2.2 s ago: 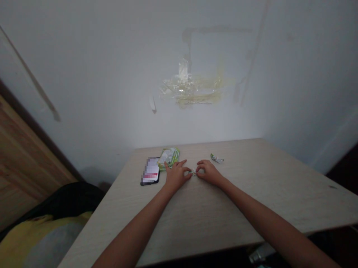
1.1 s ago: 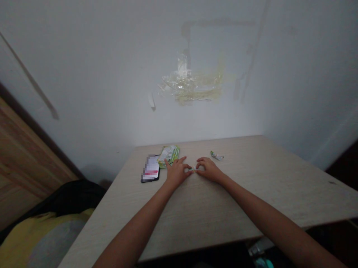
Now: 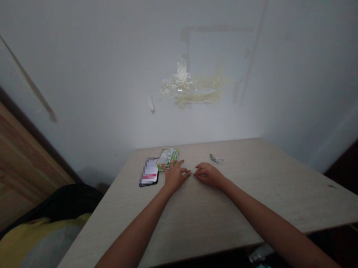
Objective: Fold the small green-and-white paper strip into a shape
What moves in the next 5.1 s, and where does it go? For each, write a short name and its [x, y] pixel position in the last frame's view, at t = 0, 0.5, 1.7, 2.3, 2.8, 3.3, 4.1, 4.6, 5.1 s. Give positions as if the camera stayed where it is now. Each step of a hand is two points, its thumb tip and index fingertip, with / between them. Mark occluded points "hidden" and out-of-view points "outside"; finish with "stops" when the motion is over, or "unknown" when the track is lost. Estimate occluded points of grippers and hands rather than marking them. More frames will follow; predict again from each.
right hand: [197, 176]/[194, 176] [196, 176]/[194, 178] [194, 175]/[194, 176] [194, 174]/[192, 175] [196, 177]/[193, 176] [197, 178]/[193, 178] [198, 178]/[194, 179] [197, 172]/[196, 168] [196, 174]/[194, 170]

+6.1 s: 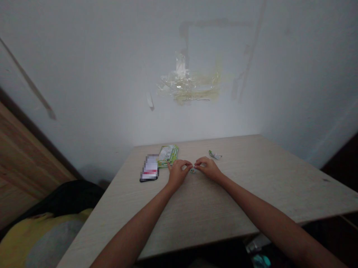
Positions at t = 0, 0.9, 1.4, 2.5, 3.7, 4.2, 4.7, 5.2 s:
left hand: [191, 166]/[191, 166] [185, 164]/[186, 165] [184, 166]/[185, 167] [189, 169]/[186, 167] stops

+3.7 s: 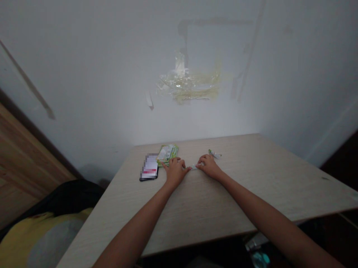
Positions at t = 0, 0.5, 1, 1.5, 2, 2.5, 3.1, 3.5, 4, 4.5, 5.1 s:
left hand: [190, 167]/[185, 168] [190, 167]/[185, 167] [190, 169]/[187, 169] [189, 167]/[187, 169] [189, 168]/[188, 164] [189, 169]/[189, 166] [190, 169]/[189, 167] [190, 170]/[190, 164] stops
right hand: [197, 166]/[198, 164] [197, 166]/[198, 163] [197, 166]/[197, 162] [196, 168]/[192, 168] stops

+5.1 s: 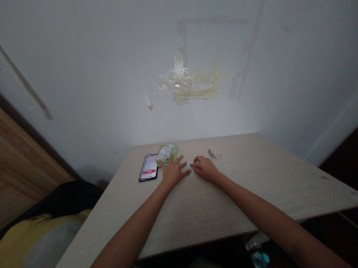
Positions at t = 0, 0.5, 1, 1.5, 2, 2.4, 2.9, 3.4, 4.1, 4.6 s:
right hand: [194, 168]/[190, 166] [195, 168]/[191, 166] [196, 168]/[192, 167] [196, 167]/[193, 165] [195, 165]/[192, 163] [195, 164]/[193, 162] [196, 166]/[193, 165] [194, 170]/[191, 170] [196, 174]/[193, 176] [195, 172]/[192, 173]

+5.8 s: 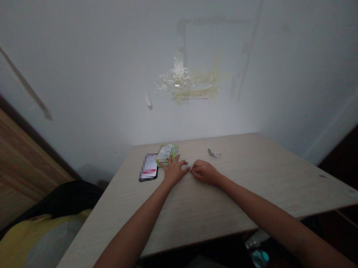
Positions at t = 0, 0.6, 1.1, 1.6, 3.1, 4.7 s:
right hand: [194, 173]/[192, 175] [193, 177]/[190, 179] [196, 168]/[194, 159] [196, 168]/[193, 161] [194, 162]/[196, 159] [193, 164]/[194, 165]

